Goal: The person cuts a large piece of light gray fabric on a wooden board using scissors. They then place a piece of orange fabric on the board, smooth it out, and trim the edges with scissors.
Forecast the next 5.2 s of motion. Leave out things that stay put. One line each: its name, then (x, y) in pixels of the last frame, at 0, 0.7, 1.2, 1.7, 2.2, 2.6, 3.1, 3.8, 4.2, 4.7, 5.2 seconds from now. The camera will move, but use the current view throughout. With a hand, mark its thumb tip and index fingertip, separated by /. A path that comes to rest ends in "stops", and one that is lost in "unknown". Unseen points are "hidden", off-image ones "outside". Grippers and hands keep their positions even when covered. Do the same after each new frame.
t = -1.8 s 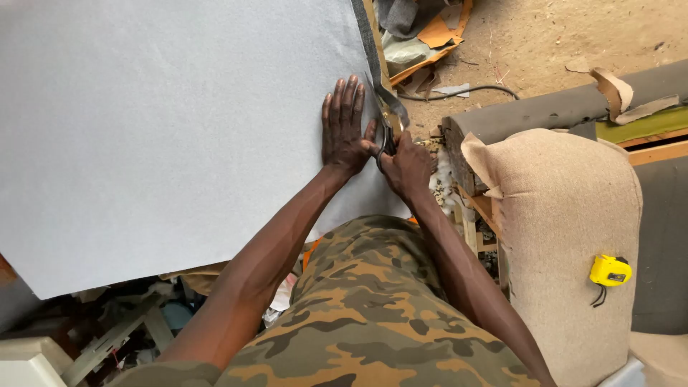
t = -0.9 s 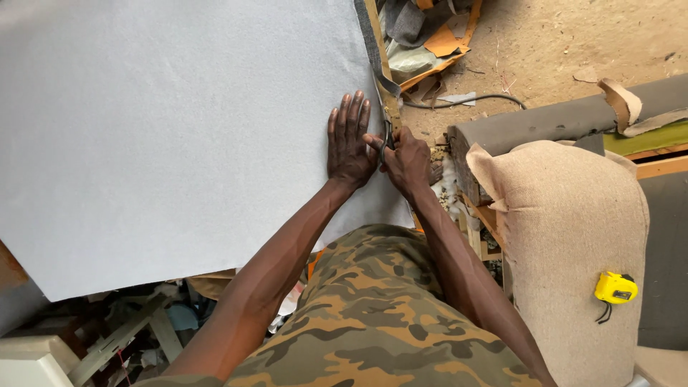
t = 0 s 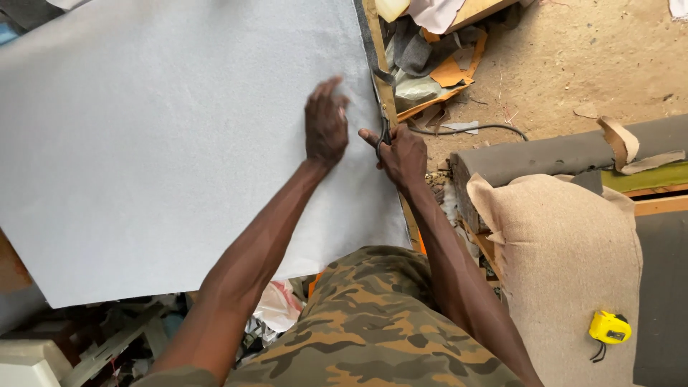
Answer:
black-handled scissors: (383, 123) (374, 102) (368, 82) (362, 54) (359, 45) (354, 31) (354, 19) outside (503, 247) (637, 331) (641, 320)
left hand: (339, 109)/(347, 99) (354, 55)/(343, 18) (353, 55)/(342, 18) (350, 56)/(342, 18) outside outside outside outside outside (395, 262)/(396, 241) (333, 306)/(338, 296)
right hand: (362, 129)/(386, 146) (352, 111)/(383, 125) (346, 88)/(376, 104) (341, 61)/(372, 80) (334, 48)/(362, 77) (331, 35)/(360, 54) (330, 23)/(359, 45) outside/(358, 18) (481, 257)/(494, 267) (595, 338)/(633, 356) unknown

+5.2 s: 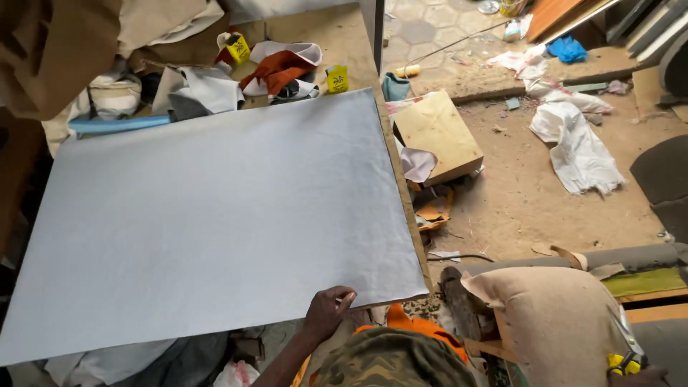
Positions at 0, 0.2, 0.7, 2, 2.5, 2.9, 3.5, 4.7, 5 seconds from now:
black-handled scissors: (641, 341) (639, 350) outside hidden hidden hidden hidden hidden hidden
orange fabric piece: (279, 69) (279, 69) (279, 69) (279, 69) (287, 58) (275, 18) (306, 219) (286, 300) (294, 248)
left hand: (355, 294)/(357, 296) (369, 334)/(371, 332) outside (296, 151)/(303, 157) (288, 75)/(289, 78) (263, 18)/(262, 27) (275, 188)/(280, 179) (224, 277)/(225, 280) (208, 251)/(217, 248)

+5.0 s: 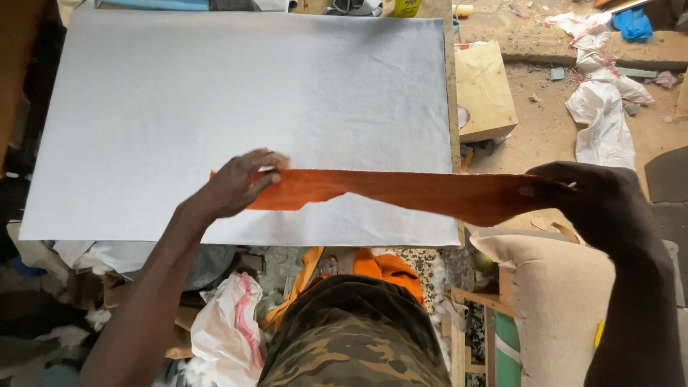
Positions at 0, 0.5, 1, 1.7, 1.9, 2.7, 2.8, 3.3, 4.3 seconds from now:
orange fabric piece: (398, 191) (416, 161) (451, 106) (429, 115) (419, 108) (434, 81) (423, 104) (418, 100) (434, 129)
left hand: (279, 175)/(286, 173) (242, 134)/(266, 142) outside (369, 128)/(354, 132) (365, 68)/(344, 52) (385, 61)/(377, 56) (376, 104)/(372, 107) (404, 210)/(395, 219) (386, 248)/(379, 236)
right hand: (534, 191)/(532, 182) (515, 181)/(512, 183) (463, 218)/(453, 220) (454, 215)/(446, 223) (448, 218)/(445, 230) (442, 208)/(447, 215) (446, 208)/(450, 215) (453, 203)/(455, 205) (466, 226)/(467, 227)

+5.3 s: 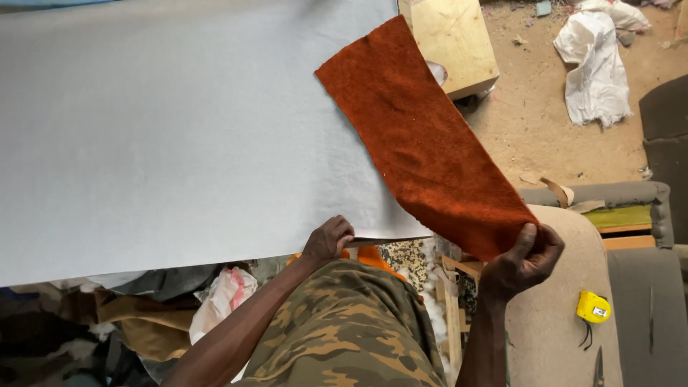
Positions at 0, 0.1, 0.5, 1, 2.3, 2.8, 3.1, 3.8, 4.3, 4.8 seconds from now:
large light gray fabric: (188, 134) (190, 131) (183, 121) (189, 119) (195, 144) stops
orange fabric piece: (425, 145) (425, 141) (433, 146) (420, 143) (461, 193) (436, 167) (439, 182) (493, 213) (541, 276) (447, 181)
left hand: (350, 234)/(349, 236) (340, 218)/(340, 220) (318, 148)/(320, 145) (355, 238)/(351, 230) (508, 177)/(504, 175) (490, 209)/(487, 197) (377, 160)/(366, 146) (404, 161)/(393, 166) (410, 148)/(414, 140) (317, 132)/(312, 124)
right hand: (536, 229)/(538, 230) (559, 229)/(561, 229) (553, 207)/(562, 209) (521, 222)/(523, 226) (499, 257)/(511, 235) (501, 261)/(499, 261) (528, 281)/(519, 303) (666, 318)/(660, 319) outside (606, 294)/(605, 293)

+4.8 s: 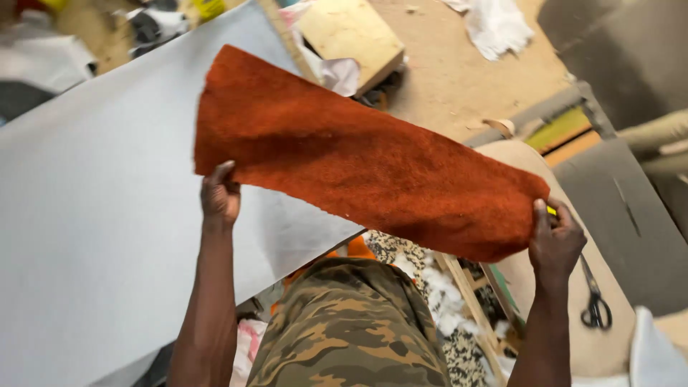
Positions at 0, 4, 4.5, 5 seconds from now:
orange fabric piece: (365, 161) (517, 214) (513, 202) (544, 222)
left hand: (233, 166)/(226, 160) (324, 194)/(318, 191) (344, 225)/(340, 216) (413, 198)/(411, 164)

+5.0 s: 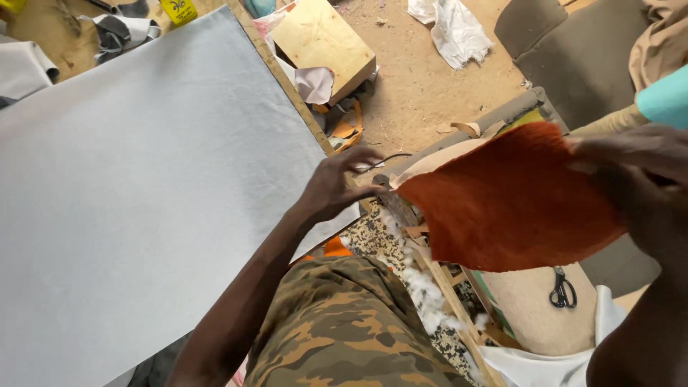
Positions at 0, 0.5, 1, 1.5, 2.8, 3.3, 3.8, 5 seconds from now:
large light gray fabric: (140, 193) (140, 193) (140, 193) (105, 234) (92, 187) outside stops
orange fabric piece: (505, 204) (468, 201) (424, 246) (425, 250) hidden hidden (276, 130) (293, 136)
left hand: (388, 193)/(384, 161) (446, 189)/(452, 183) (336, 241)/(330, 226) (332, 230)/(326, 228) outside (27, 24)/(10, 17) (242, 172)/(248, 170) (248, 181)/(247, 183)
right hand: (587, 151)/(576, 153) (502, 192)/(498, 183) (463, 256)/(463, 251) (448, 248)/(457, 250) unknown

